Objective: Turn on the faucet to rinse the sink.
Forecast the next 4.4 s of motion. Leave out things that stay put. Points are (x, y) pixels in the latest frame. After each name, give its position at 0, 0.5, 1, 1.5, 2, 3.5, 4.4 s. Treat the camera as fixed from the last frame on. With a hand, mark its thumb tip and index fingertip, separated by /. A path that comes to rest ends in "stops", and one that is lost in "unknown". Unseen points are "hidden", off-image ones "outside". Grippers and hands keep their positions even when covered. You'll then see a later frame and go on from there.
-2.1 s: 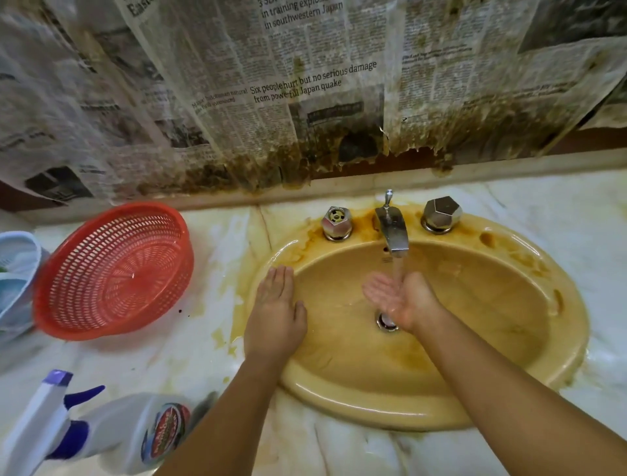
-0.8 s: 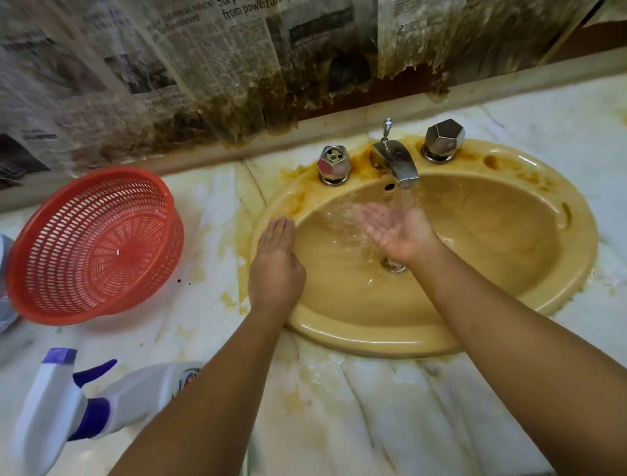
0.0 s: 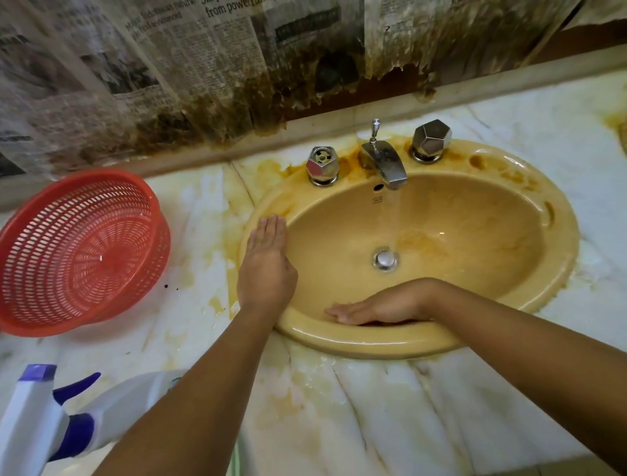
left hand: (273, 258)/(274, 215) (272, 254)/(276, 215) (273, 253)/(276, 215) (273, 251)/(276, 216) (273, 248)/(276, 215) (390, 214)/(406, 216) (408, 200)/(421, 197)
right hand: (340, 320)/(331, 315) (378, 215)/(354, 221) (353, 317)/(350, 315) (384, 201)/(359, 202) (390, 225)/(372, 234) (511, 258)/(497, 263) (507, 260)/(488, 252)

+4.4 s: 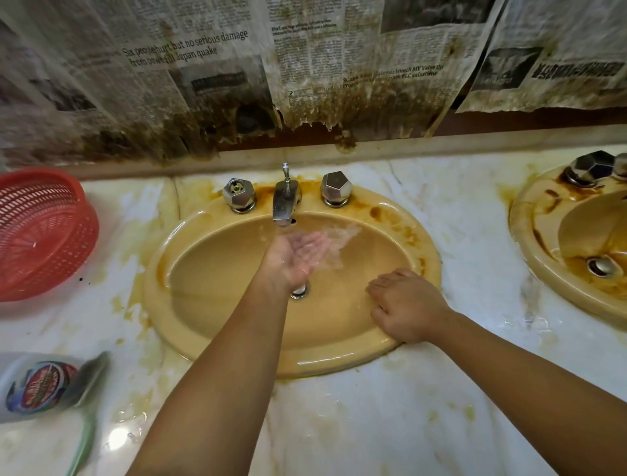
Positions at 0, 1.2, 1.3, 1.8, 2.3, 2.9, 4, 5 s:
left hand: (303, 237)/(318, 236) (197, 301)/(207, 283) (194, 296)/(208, 278) (189, 285)/(205, 264) (199, 282)/(202, 250) (187, 279)/(195, 247) (192, 275)/(200, 245) (210, 294)/(215, 263)
right hand: (373, 305)/(371, 295) (291, 238)/(272, 239) (278, 246)/(258, 252) (217, 291)/(202, 299) (294, 248)/(277, 245) (277, 301)/(278, 308) (238, 337)/(250, 342) (266, 334)/(273, 344)

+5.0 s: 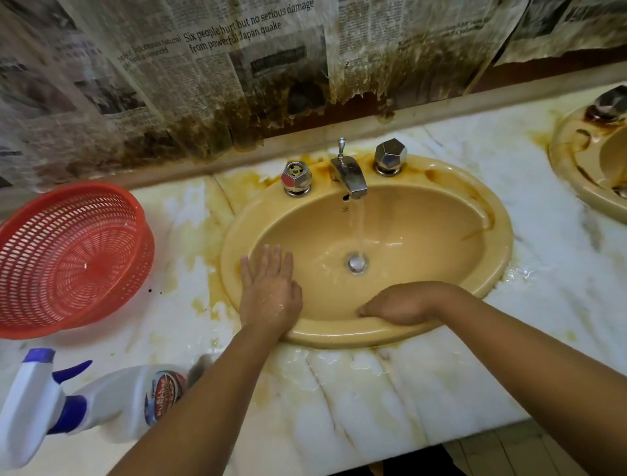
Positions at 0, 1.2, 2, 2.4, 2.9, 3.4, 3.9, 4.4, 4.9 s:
left hand: (292, 279)/(287, 249) (374, 202)/(385, 198) (370, 201)/(377, 195) (378, 196)/(389, 191) (364, 208)/(367, 205) (372, 192)/(380, 187) (431, 201)/(443, 201) (376, 221)/(381, 219) (433, 256)/(448, 268)
right hand: (364, 305)/(364, 315) (439, 201)/(420, 175) (423, 193)/(407, 167) (420, 190)/(407, 164) (441, 202)/(427, 179) (476, 221)/(459, 190) (474, 227)/(453, 205) (487, 245)/(463, 223) (481, 267)/(469, 265)

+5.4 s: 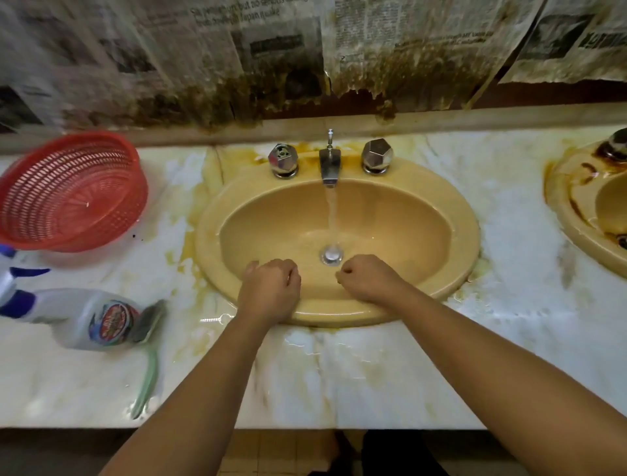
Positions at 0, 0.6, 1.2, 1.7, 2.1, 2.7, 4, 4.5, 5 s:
left hand: (292, 270)/(294, 277) (269, 270)/(275, 261) (257, 272)/(263, 260) (244, 268)/(246, 255) (227, 266)/(220, 249) (222, 267)/(207, 247) (242, 209)/(242, 180) stops
right hand: (339, 272)/(347, 289) (302, 280)/(294, 293) (314, 205)/(295, 210) (336, 227)/(327, 241) (291, 308)/(274, 294) (332, 205)/(310, 211) (342, 193)/(316, 187) (338, 182)/(321, 181) (316, 188)/(291, 181)

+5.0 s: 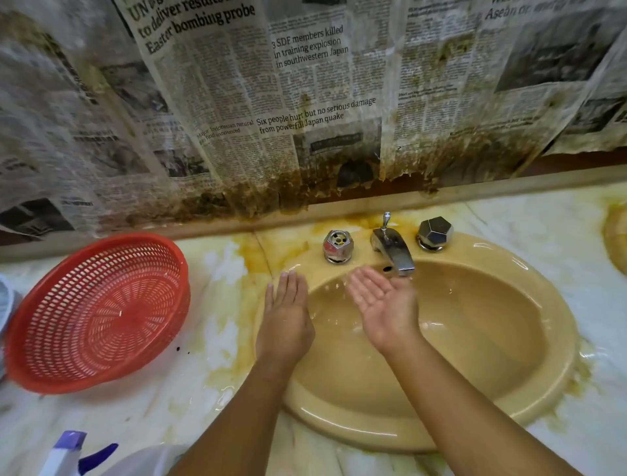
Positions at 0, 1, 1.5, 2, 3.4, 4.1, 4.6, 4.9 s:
left hand: (297, 306)/(298, 270) (306, 295)/(301, 268) (305, 298)/(300, 269) (305, 298)/(300, 269) (305, 298)/(301, 268) (306, 297)/(308, 266) (302, 312)/(304, 270) (383, 294)/(386, 290)
right hand: (387, 277)/(358, 271) (362, 267)/(347, 262) (409, 305)/(398, 303) (407, 280)/(380, 279) (415, 279)/(401, 273) (377, 287)/(369, 283) (413, 292)/(400, 280) (434, 286)/(419, 279)

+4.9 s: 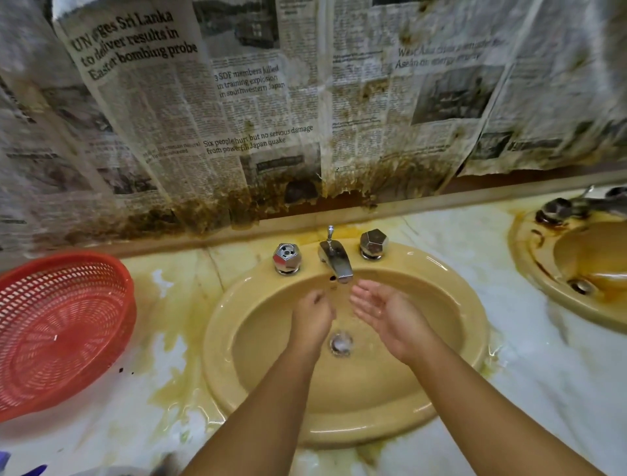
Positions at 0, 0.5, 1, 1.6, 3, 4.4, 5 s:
faceted chrome faucet knob with missing cap: (287, 258) (287, 258) (290, 254) (301, 254) stops
left hand: (329, 300)/(332, 297) (335, 291)/(348, 291) (314, 245)/(322, 245) (381, 245)/(399, 248) (330, 281)/(340, 284) (338, 288)/(358, 279) (336, 286)/(349, 278)
right hand: (371, 290)/(359, 284) (403, 272)/(390, 268) (396, 279)/(387, 253) (399, 286)/(385, 250) (404, 282)/(386, 252) (412, 285)/(385, 262) (410, 285)/(384, 262)

